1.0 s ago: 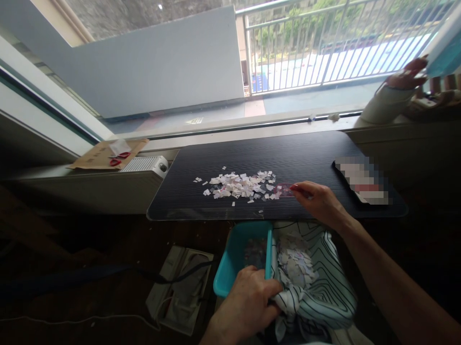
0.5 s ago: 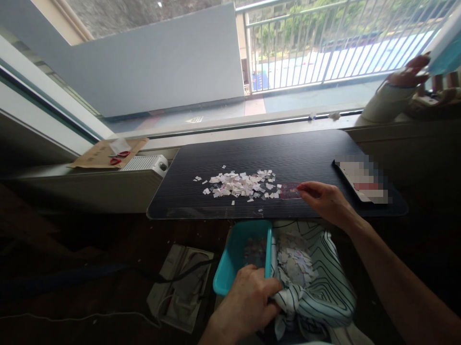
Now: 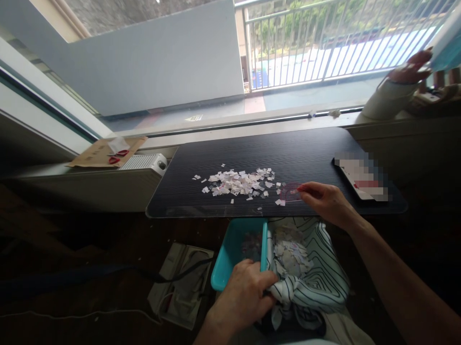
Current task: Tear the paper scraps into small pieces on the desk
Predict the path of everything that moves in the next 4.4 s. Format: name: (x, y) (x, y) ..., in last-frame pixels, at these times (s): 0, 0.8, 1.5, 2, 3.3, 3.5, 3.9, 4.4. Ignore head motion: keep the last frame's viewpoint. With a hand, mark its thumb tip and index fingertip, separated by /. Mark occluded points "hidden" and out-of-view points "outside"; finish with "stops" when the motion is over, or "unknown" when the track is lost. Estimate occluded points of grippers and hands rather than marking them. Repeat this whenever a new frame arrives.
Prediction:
transparent pink plastic ruler: (290, 194) (294, 196) (296, 204) (281, 178) (289, 181) (285, 182) (285, 186) (290, 181)
right hand: (302, 194)/(297, 192) (308, 198)/(302, 195) (309, 203)/(303, 202) (289, 180)/(286, 177) (298, 184)/(295, 181) (295, 185)/(291, 182) (295, 187)/(292, 184) (300, 183)/(297, 181)

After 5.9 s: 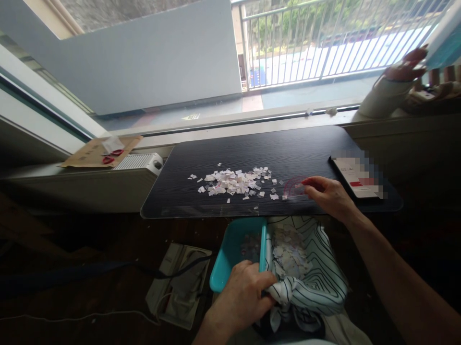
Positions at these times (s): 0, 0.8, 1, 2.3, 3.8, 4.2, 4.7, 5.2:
transparent pink plastic ruler: (295, 188) (299, 195) (301, 202) (294, 195) (294, 201) (297, 201) (292, 204) (291, 203)
right hand: (308, 188)/(303, 185) (312, 194)/(306, 192) (313, 198)/(307, 196) (306, 193)/(301, 191) (305, 197)/(299, 197) (309, 199)/(303, 197) (303, 203)/(298, 201) (303, 202)/(298, 201)

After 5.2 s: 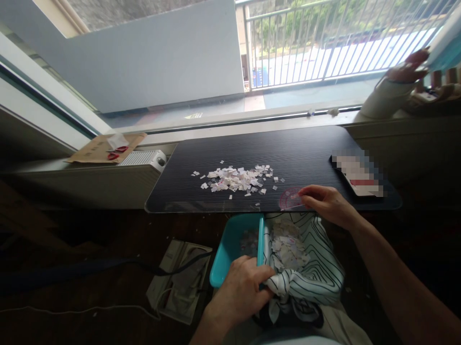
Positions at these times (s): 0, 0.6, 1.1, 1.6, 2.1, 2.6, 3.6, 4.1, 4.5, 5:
transparent pink plastic ruler: (291, 199) (291, 201) (290, 200) (291, 200) (285, 182) (273, 184) (285, 184) (287, 188) stops
striped cloth holding scraps: (304, 259) (304, 259) (305, 258) (307, 260) (307, 261) (296, 254) (295, 251) (297, 253) (298, 254) (301, 257)
right hand: (303, 198)/(298, 198) (300, 200)/(297, 199) (299, 201)/(296, 201) (301, 199)/(297, 199) (297, 186)/(293, 184) (283, 185)/(278, 184) (297, 186)/(293, 184) (299, 190)/(295, 187) (298, 191)/(297, 187) (299, 188)/(299, 186)

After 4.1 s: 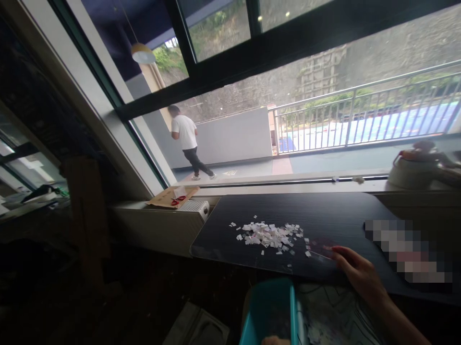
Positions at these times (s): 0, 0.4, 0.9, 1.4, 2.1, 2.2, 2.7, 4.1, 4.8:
transparent pink plastic ruler: (322, 250) (323, 250) (324, 249) (323, 253) (327, 250) (323, 255) (333, 253) (339, 249) (323, 239)
teal plastic bin: (271, 320) (272, 314) (274, 307) (274, 305) (271, 307) (270, 307) (270, 309) (303, 312) (326, 317)
striped cloth holding scraps: (346, 344) outside outside outside (345, 341) (345, 343) outside outside outside
right hand: (334, 254)/(331, 251) (334, 256)/(334, 252) (334, 252)/(335, 251) (333, 257)/(332, 255) (338, 255)/(336, 254) (336, 258)/(334, 256) (343, 257)/(340, 254) (353, 257)/(350, 252) (335, 245)/(330, 243)

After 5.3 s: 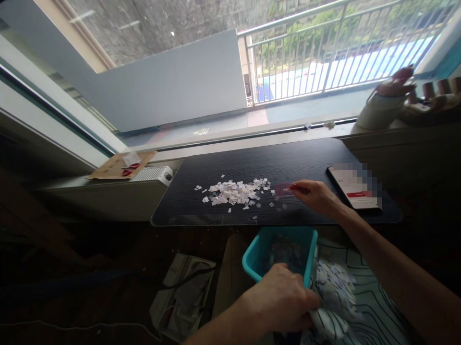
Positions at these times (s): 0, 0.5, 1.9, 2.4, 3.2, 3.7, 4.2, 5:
transparent pink plastic ruler: (284, 190) (282, 183) (284, 194) (294, 205) (280, 206) (297, 214) (305, 213) (299, 190)
left hand: (315, 323)/(306, 308) (314, 322)/(305, 307) (312, 319)/(304, 304) (312, 316)/(302, 304) stops
right hand: (294, 190)/(290, 190) (291, 184)/(287, 183) (295, 197)/(291, 196) (306, 206)/(302, 205) (290, 205)/(287, 206) (308, 217)/(304, 215) (315, 219)/(312, 217) (311, 193)/(307, 192)

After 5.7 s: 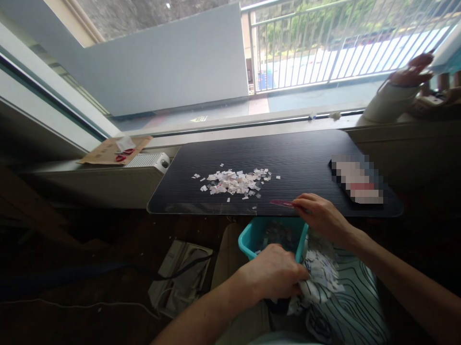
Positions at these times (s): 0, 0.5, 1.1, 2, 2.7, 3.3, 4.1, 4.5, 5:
transparent pink plastic ruler: (282, 203) (279, 204) (287, 186) (267, 193) (266, 193) (266, 210) (269, 211) (267, 173) (269, 185)
teal plastic bin: (274, 240) (274, 239) (270, 242) (261, 243) (247, 243) (257, 242) (256, 242) (227, 250) (219, 252)
striped cloth holding scraps: (336, 282) (337, 281) (332, 278) (322, 276) (308, 272) (318, 276) (317, 276) (287, 268) (275, 267)
left hand: (302, 292)/(295, 280) (300, 293)/(293, 283) (298, 295)/(291, 285) (290, 295)/(283, 286) (272, 292)/(268, 284) (287, 292)/(280, 284) (285, 292)/(279, 285) (255, 290)/(251, 289) (246, 288)/(247, 286)
right hand: (296, 208)/(291, 210) (295, 206)/(288, 209) (298, 188)/(293, 190) (280, 194)/(276, 196) (279, 195)/(273, 196) (280, 206)/(273, 208) (282, 210)/(276, 213) (274, 177)/(273, 178) (277, 189)/(276, 191)

